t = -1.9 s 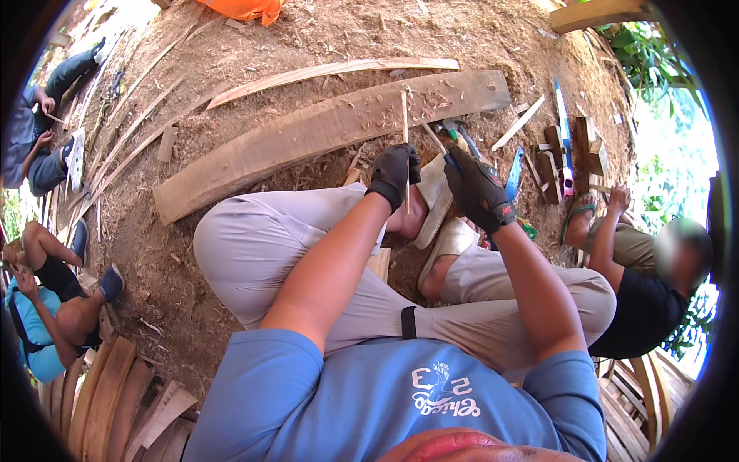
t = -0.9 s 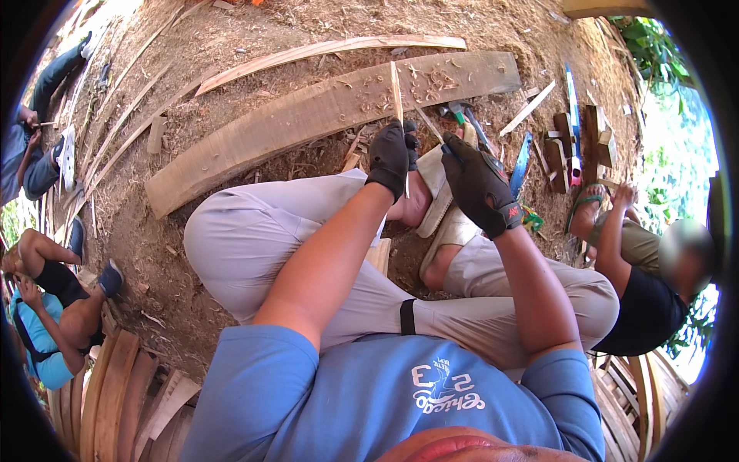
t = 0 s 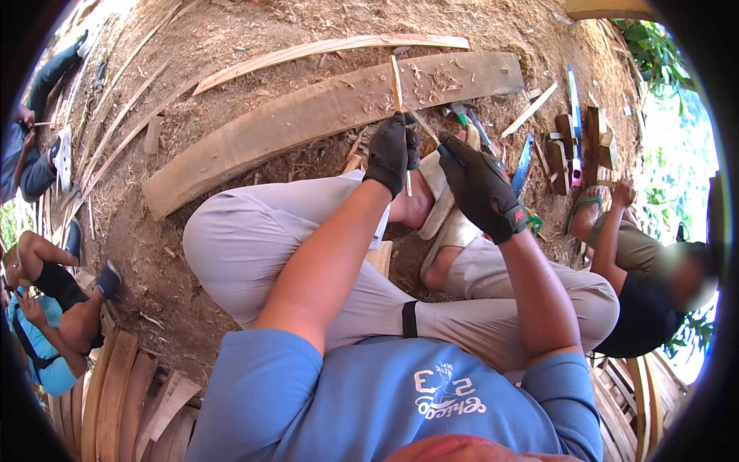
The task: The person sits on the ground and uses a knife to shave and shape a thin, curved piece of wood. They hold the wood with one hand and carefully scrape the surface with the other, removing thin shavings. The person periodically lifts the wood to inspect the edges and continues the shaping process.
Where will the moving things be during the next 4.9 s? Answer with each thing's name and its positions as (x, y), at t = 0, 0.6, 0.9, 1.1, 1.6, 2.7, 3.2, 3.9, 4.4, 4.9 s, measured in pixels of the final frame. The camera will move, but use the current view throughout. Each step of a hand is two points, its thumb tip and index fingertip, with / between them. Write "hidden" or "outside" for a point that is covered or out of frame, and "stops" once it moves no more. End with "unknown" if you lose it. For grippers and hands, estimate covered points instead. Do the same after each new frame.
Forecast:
thin wooden stick: (403, 125) (405, 127) (405, 128) (400, 126) (403, 116) (405, 118) (406, 117) (411, 117) (387, 108) (407, 111)
blue-handled chisel: (440, 146) (419, 147) (415, 142) (408, 141) (412, 129) (411, 124) (408, 126) (416, 123) (421, 172) (424, 220)
left hand: (398, 116)/(412, 123) (405, 120)/(415, 134) (406, 122)/(413, 134) (408, 128)/(403, 131) (414, 122)/(406, 123) (414, 124)/(413, 130) (419, 129)/(414, 130) (418, 132)/(415, 137) (390, 100)/(400, 113) (410, 109)/(418, 114)
right hand: (446, 158)/(446, 143) (424, 162)/(426, 152) (421, 161)/(427, 149) (421, 163)/(431, 153) (421, 157)/(432, 144) (420, 149)/(424, 146) (419, 150)/(425, 147) (424, 147)/(428, 142) (445, 197)/(453, 205) (499, 156)/(504, 147)

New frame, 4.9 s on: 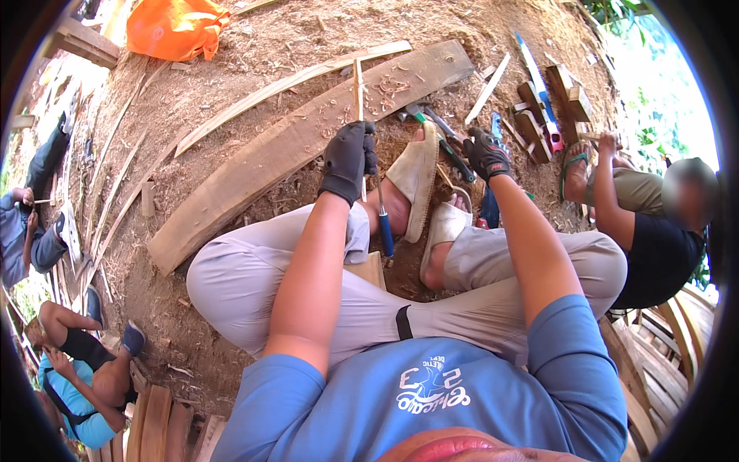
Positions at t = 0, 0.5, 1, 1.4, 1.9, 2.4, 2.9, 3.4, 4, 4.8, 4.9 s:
thin wooden stick: (360, 127) (366, 146) (368, 144) (385, 133) (400, 135) (409, 136) (410, 155) (424, 187) (422, 161) (346, 174) (346, 176)
knife with a dark steel blade: (447, 128) (447, 128) (446, 130) (460, 125) (478, 63) (445, 69) (441, 96) (435, 125) (388, 131) (343, 139) (338, 140)
left hand: (362, 125)/(372, 127) (368, 132)/(375, 131) (371, 133)/(376, 131) (382, 114)/(402, 118) (392, 114)/(422, 128) (404, 123)/(432, 133) (408, 123)/(431, 133) (427, 141)/(444, 150) (421, 128)/(443, 130) (332, 145)/(343, 151) (332, 145)/(342, 150)
right hand: (468, 142)/(472, 132) (456, 141)/(465, 137) (450, 152)/(459, 136) (474, 142)/(473, 130) (505, 87)/(500, 71) (466, 97)/(461, 86) (465, 116)/(455, 107) (462, 133)/(461, 131) (490, 96)/(488, 90) (358, 160)/(358, 156) (355, 159)/(354, 156)

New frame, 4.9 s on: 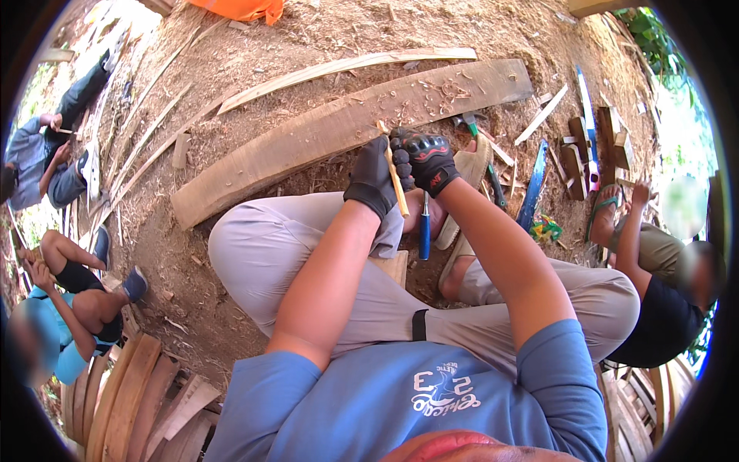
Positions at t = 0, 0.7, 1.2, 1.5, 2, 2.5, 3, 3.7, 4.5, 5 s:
thin wooden stick: (393, 169) (381, 172) (384, 175) (380, 174) (376, 178) stops

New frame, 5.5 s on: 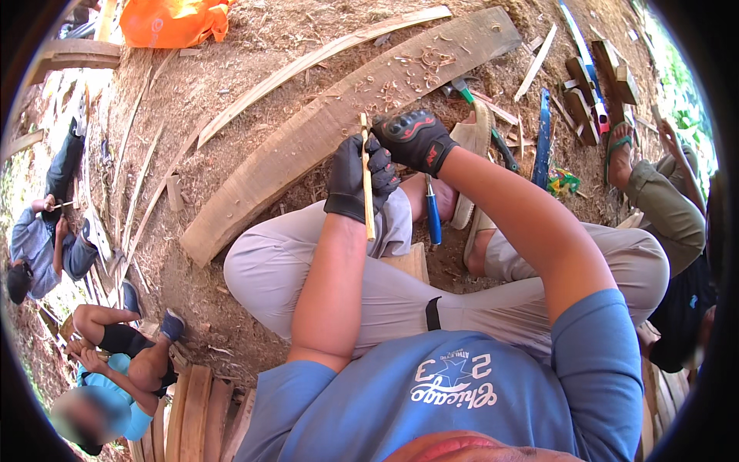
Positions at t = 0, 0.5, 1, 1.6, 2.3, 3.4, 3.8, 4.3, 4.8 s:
knife with a dark steel blade: (371, 128) (371, 119) (370, 124) (371, 114) (375, 123) (378, 123) (377, 114) (377, 122) (374, 125)
right hand: (386, 138)/(383, 132) (388, 130)/(390, 126) (381, 135)/(383, 130) (386, 133)/(387, 128) (390, 133)/(387, 128) (395, 131)/(396, 128) (397, 125)/(401, 125) (394, 128)/(395, 125) (392, 132)/(394, 129)

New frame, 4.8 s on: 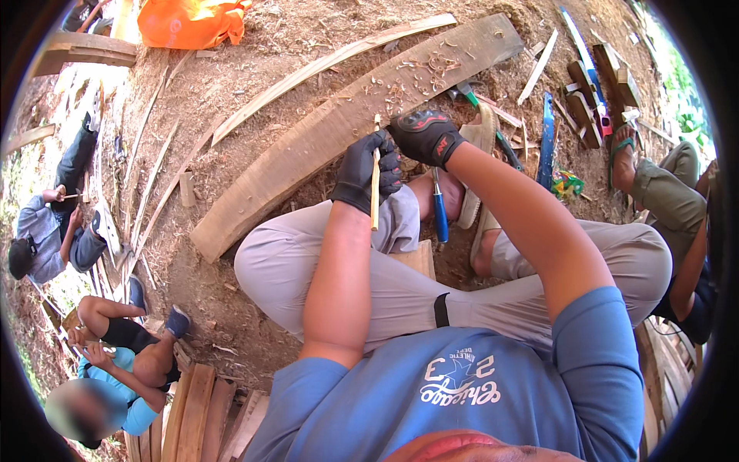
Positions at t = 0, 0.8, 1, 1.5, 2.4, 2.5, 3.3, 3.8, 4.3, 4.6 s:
thin wooden stick: (375, 173) (353, 168) (352, 161) (354, 131) (358, 127) (356, 129) (336, 123) (351, 126) (359, 124) (349, 128)
knife with a dark steel blade: (385, 127) (384, 114) (383, 114) (382, 116) (378, 120) (375, 122) (366, 118) (373, 119) (386, 120) (372, 121)
left hand: (381, 130)/(383, 147) (367, 132)/(375, 145) (364, 125)/(381, 146) (266, 139)/(321, 160) (316, 97)/(347, 133) (318, 99)/(348, 135) (303, 94)/(338, 127) (320, 93)/(349, 131) (322, 95)/(352, 126) (326, 94)/(353, 130)
right hand: (402, 133)/(404, 131) (398, 127)/(394, 119) (383, 129)/(383, 123) (387, 121)/(392, 113) (393, 131)/(393, 131) (395, 137)/(393, 137) (386, 128)/(384, 125) (392, 137)/(391, 132) (401, 136)/(401, 136) (394, 138)/(394, 136)

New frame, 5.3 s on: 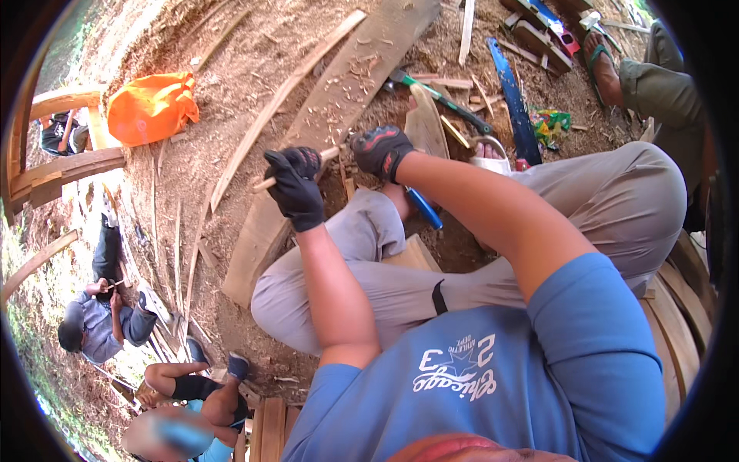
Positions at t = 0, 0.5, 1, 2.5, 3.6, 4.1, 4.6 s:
thin wooden stick: (299, 167) (287, 164) (290, 168) (283, 181) (285, 187) (284, 184) (288, 175)
knife with a dark steel blade: (345, 143) (318, 145) (333, 146) (312, 162) (310, 162) (312, 155) hidden
left hand: (261, 151)/(301, 169) (245, 158)/(284, 168) (250, 159)/(292, 168) (234, 185)/(273, 187) (245, 191)/(275, 194) (244, 184)/(279, 189) (252, 167)/(281, 176)
right hand: (365, 147)/(366, 144) (339, 156)/(340, 152) (349, 161)/(351, 158) (327, 173)/(333, 171) (325, 167)/(331, 167) (328, 163)/(332, 161) (358, 148)/(362, 146)

